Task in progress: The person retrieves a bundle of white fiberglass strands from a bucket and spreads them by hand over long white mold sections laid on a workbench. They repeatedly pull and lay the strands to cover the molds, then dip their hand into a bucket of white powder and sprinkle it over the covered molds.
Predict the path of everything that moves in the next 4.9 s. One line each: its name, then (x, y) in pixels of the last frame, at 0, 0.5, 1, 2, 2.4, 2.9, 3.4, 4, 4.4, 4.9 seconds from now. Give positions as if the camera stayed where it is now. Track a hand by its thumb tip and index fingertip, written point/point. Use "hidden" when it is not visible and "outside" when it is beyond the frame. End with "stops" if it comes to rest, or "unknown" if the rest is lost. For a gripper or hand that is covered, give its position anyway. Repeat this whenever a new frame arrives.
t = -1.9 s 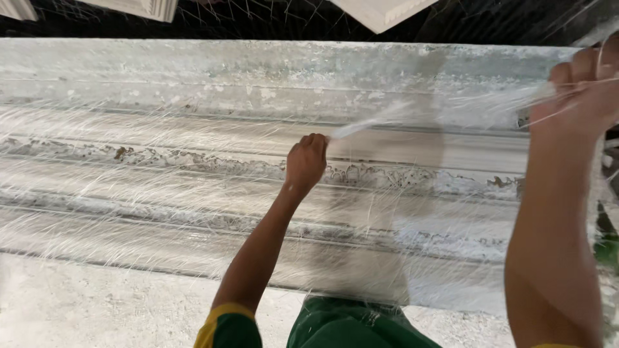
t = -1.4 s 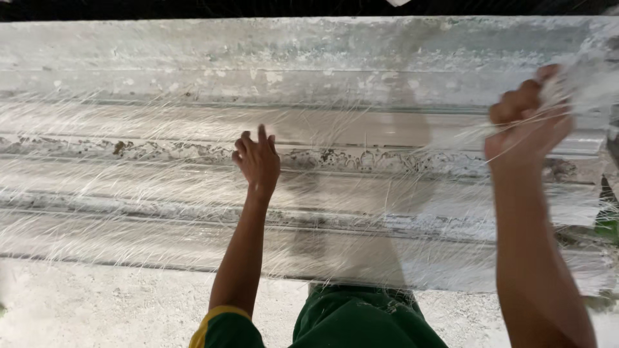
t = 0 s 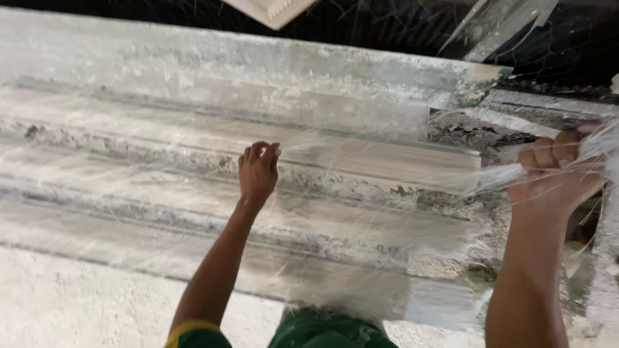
bundle of white fiberglass strands: (592, 155) (516, 124) (453, 136) outside outside outside (606, 215) outside (510, 182) (611, 125)
left hand: (277, 151)/(277, 143) (241, 146)/(240, 138) (297, 159)/(292, 137) (410, 158)/(405, 159) (364, 158)/(355, 149) (456, 175)/(459, 173) (472, 189)/(467, 166) (421, 161)/(419, 152) (475, 198)/(478, 176) (286, 138)/(288, 120)
right hand: (608, 137)/(577, 141) (513, 117)/(488, 124) (451, 119)/(429, 116) outside outside outside (595, 210)/(587, 195) outside (527, 174)/(504, 172) outside/(590, 144)

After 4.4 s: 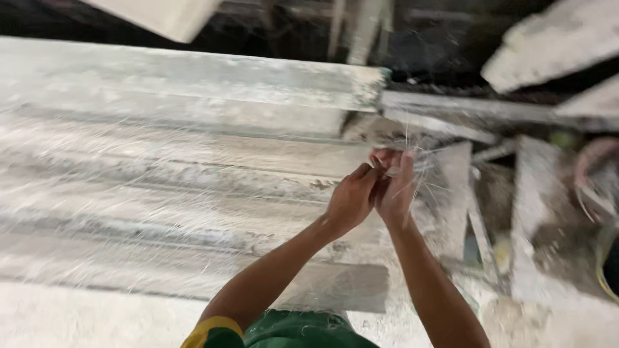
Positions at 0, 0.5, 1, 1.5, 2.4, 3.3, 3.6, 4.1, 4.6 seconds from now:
bundle of white fiberglass strands: (399, 166) (457, 110) hidden hidden hidden hidden hidden hidden hidden
left hand: (374, 183)/(376, 164) (210, 144)/(211, 128) (201, 255)/(197, 227) outside outside outside outside outside outside
right hand: (408, 157)/(392, 158) (462, 100)/(448, 127) (210, 80)/(221, 90) (50, 88)/(66, 72) outside outside outside outside outside

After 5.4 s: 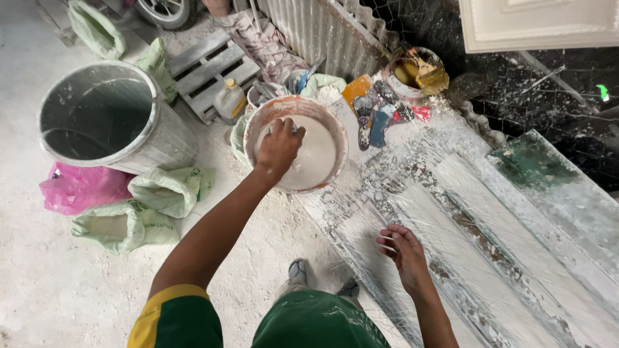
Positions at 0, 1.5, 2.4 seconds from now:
small gray scoop: (293, 132) (295, 164) (374, 211)
left hand: (293, 148)/(298, 131) (289, 152)/(292, 147) (347, 199)/(349, 197)
right hand: (397, 234)/(389, 228) (390, 241)/(382, 235) (456, 343)/(448, 330)

